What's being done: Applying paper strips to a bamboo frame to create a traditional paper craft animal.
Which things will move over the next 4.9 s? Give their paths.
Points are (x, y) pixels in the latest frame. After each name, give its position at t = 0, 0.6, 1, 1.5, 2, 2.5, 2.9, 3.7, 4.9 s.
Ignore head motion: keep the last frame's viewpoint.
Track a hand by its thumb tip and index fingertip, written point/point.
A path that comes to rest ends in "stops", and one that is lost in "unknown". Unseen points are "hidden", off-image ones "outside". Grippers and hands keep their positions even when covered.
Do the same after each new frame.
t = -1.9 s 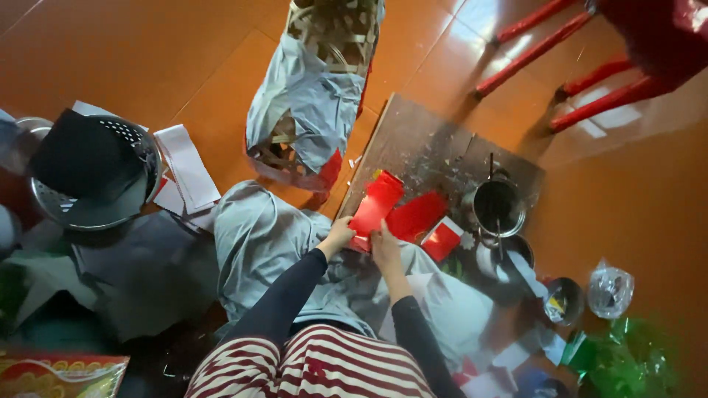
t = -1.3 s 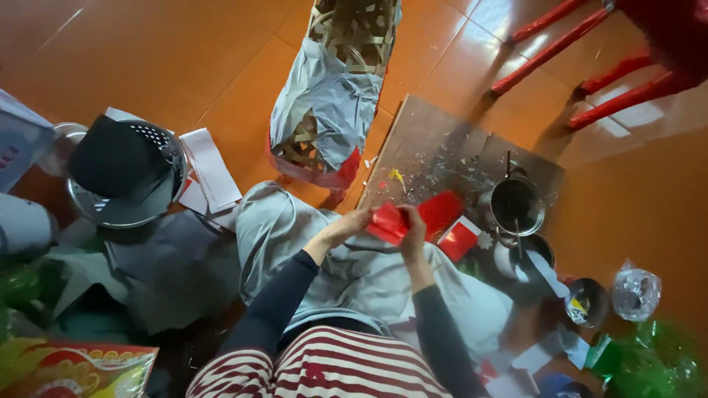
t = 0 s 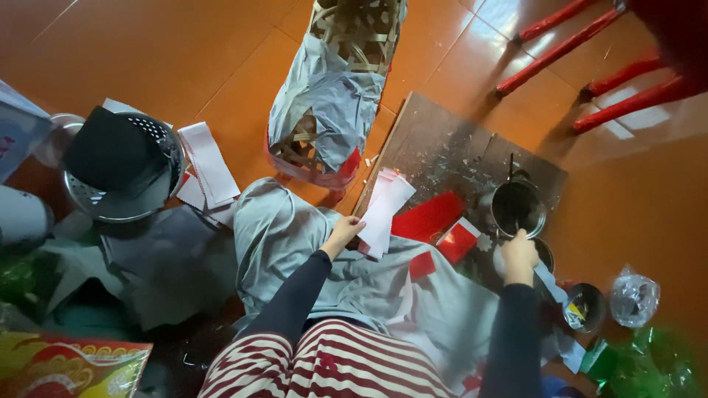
stack of red-and-white paper strips: (383, 211) (375, 208) (379, 203) (404, 187) (409, 192) (421, 191) (434, 197) (390, 208) (390, 208)
wooden glue stick: (517, 226) (491, 215) (478, 229) (405, 200) (387, 256) (402, 265) (411, 196) (515, 221) (506, 228)
left hand: (366, 220)/(364, 222) (361, 222)/(364, 222) (366, 224)/(368, 224) (372, 232)/(373, 231) (370, 233)/(371, 234) (371, 228)/(377, 231) (368, 232)/(375, 232) (373, 227)/(381, 230) (386, 241)/(388, 216)
right hand: (508, 239)/(520, 234) (481, 236)/(482, 228) (476, 238)/(467, 235) (419, 231)/(416, 217) (398, 290)/(395, 279) (410, 301)/(407, 286) (408, 226)/(406, 212) (502, 241)/(510, 229) (395, 238)/(389, 233)

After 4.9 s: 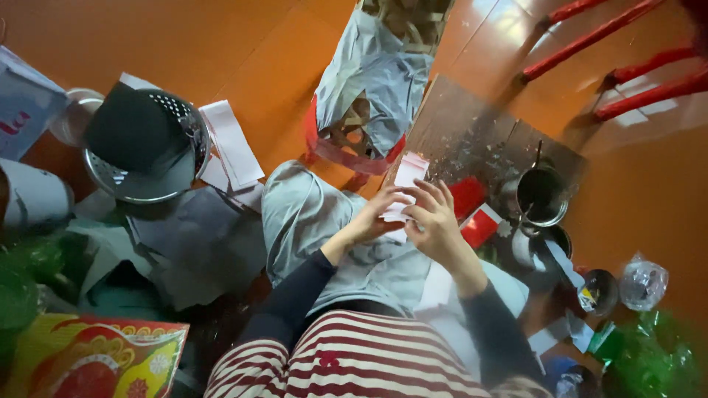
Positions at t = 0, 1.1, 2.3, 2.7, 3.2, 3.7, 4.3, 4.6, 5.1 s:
stack of red-and-white paper strips: (408, 179) (408, 179) (408, 179) (408, 179) (408, 179) (412, 179) (418, 192) (415, 194) (402, 194)
wooden glue stick: (524, 218) (524, 218) (524, 218) (524, 218) (524, 218) (524, 218) (550, 210) (545, 213) (512, 206)
red paper strip with white back: (400, 202) (366, 142) (354, 146) (354, 139) (326, 145) stops
left hand: (400, 222)/(403, 196) (307, 79)/(317, 86) (289, 85)/(296, 63) (306, 111)/(316, 81) (286, 159)/(281, 139) (375, 215)/(364, 205) (371, 213)/(373, 209) (377, 213)/(374, 209) (370, 213)/(371, 206)
right hand: (413, 218)/(407, 213) (417, 144)/(418, 127) (413, 139)/(398, 121) (407, 113)/(422, 88) (381, 192)/(389, 174) (390, 227)/(386, 206) (510, 219)/(538, 218) (518, 243)/(527, 240) (491, 232)/(480, 228)

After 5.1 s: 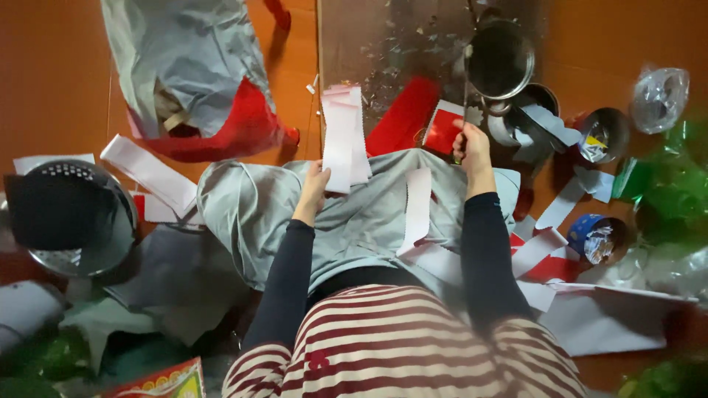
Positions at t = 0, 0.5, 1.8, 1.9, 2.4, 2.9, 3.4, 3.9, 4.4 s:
wooden glue stick: (466, 88) (350, 133) (364, 158) (358, 142) (369, 138) (427, 124) (455, 116) (485, 107) (485, 107)
red paper strip with white back: hidden (340, 146) (344, 145) (347, 146) (346, 149) (341, 152) (320, 167) (294, 172) (251, 150)
left hand: (331, 167)/(330, 160) (335, 172)/(333, 161) (334, 168)/(348, 163) (336, 170)/(349, 167) (336, 173)/(349, 169) (333, 168)/(347, 161) (315, 177)/(299, 155) (247, 204)/(239, 195) (170, 185)/(171, 181)
right hand: (463, 123)/(451, 123) (383, 158)/(371, 141) (393, 193)/(385, 174) (383, 175)/(373, 159) (390, 167)/(382, 147) (436, 125)/(437, 98) (336, 168)/(329, 158) (345, 154)/(339, 148) (336, 117)/(328, 114)

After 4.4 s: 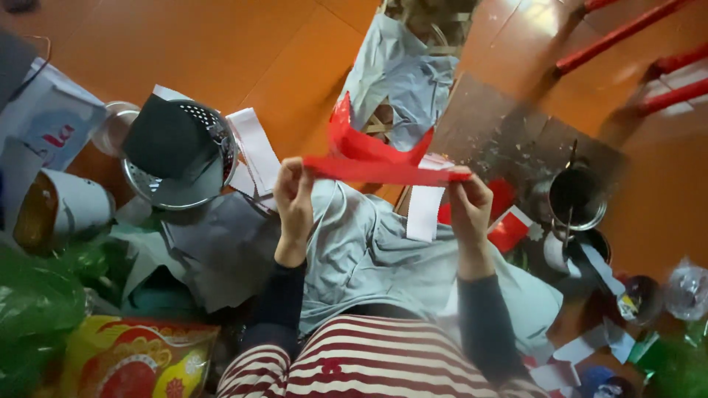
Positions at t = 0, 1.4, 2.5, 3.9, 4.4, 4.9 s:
red paper strip with white back: (382, 172) (404, 131) (377, 130) (372, 133) (370, 132) (360, 127)
left hand: (312, 167)/(314, 165) (343, 90)/(334, 110) (326, 99)/(338, 91) (330, 128)/(326, 96) (317, 119)/(328, 95) (285, 155)/(297, 156)
right hand: (453, 181)/(448, 175) (446, 147)/(435, 140) (429, 141)/(410, 123) (412, 146)/(427, 117) (419, 150)/(421, 117) (409, 194)/(407, 188)

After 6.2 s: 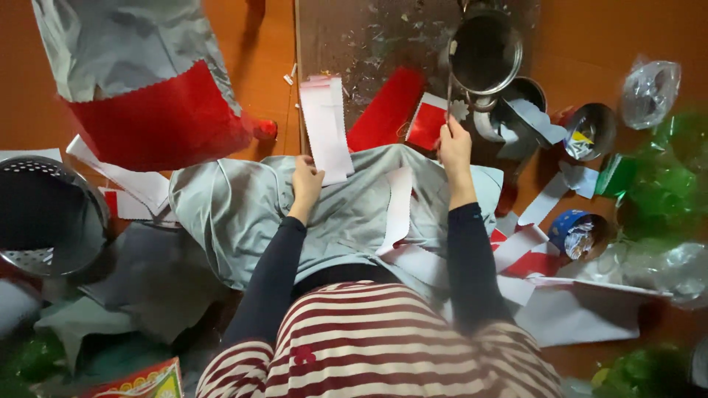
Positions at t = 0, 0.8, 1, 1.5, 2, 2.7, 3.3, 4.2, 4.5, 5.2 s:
stack of red-and-white paper strips: (326, 129) (313, 137) (310, 133) (309, 131) (295, 139) stops
wooden glue stick: (450, 83) (437, 89) (397, 117) (318, 113) (338, 122) (352, 155) (359, 179) (448, 109) stops
red paper strip with white back: hidden hidden hidden (329, 138) (332, 139) (327, 134) (328, 127) (329, 125) (326, 130) (190, 43)
left hand: (324, 170)/(310, 159) (320, 164)/(315, 159) (319, 161)/(314, 154) (326, 167)/(309, 155) (323, 170)/(314, 162) (321, 158)/(325, 156) (316, 142)/(326, 138) (301, 120)/(314, 108) (304, 153)/(294, 137) outside
right hand: (446, 122)/(444, 111) (445, 116)/(437, 117) (411, 132)/(404, 122) (356, 145)/(346, 124) (358, 163)/(354, 139) (375, 174)/(366, 159) (383, 216)/(374, 197) (335, 145)/(329, 142) (315, 155)/(313, 139) (261, 29)/(245, 25)

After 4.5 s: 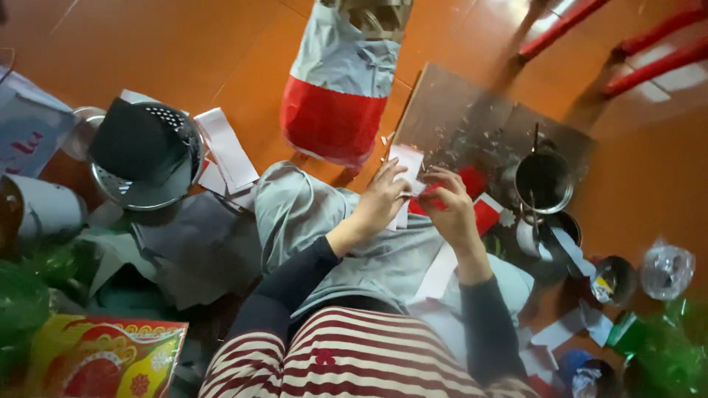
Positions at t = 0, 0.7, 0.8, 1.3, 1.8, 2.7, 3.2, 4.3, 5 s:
stack of red-and-white paper strips: (403, 177) (403, 177) (403, 177) (403, 177) (403, 177) (403, 177) (403, 177) (401, 191) (406, 197)
wooden glue stick: (533, 210) (533, 210) (533, 210) (533, 210) (533, 210) (533, 210) (533, 210) (536, 212) (438, 215)
red paper strip with white back: (416, 190) (365, 95) (367, 89) (371, 97) (368, 100) (359, 101) (353, 102) stops
left hand: (407, 198)/(407, 183) (271, 74)/(275, 87) (262, 44)/(267, 75) (290, 55)/(287, 80) (305, 74)/(298, 89) (273, 97)/(287, 79) (282, 108)/(299, 86) (385, 220)/(379, 202) (392, 215)/(389, 215)
right hand: (419, 203)/(425, 190) (449, 104)/(437, 98) (445, 97)/(427, 96) (427, 107)/(407, 113) (414, 118)/(401, 127) (405, 137)/(417, 106) (392, 134)/(393, 107) (528, 231)/(532, 226) (448, 232)/(446, 222)

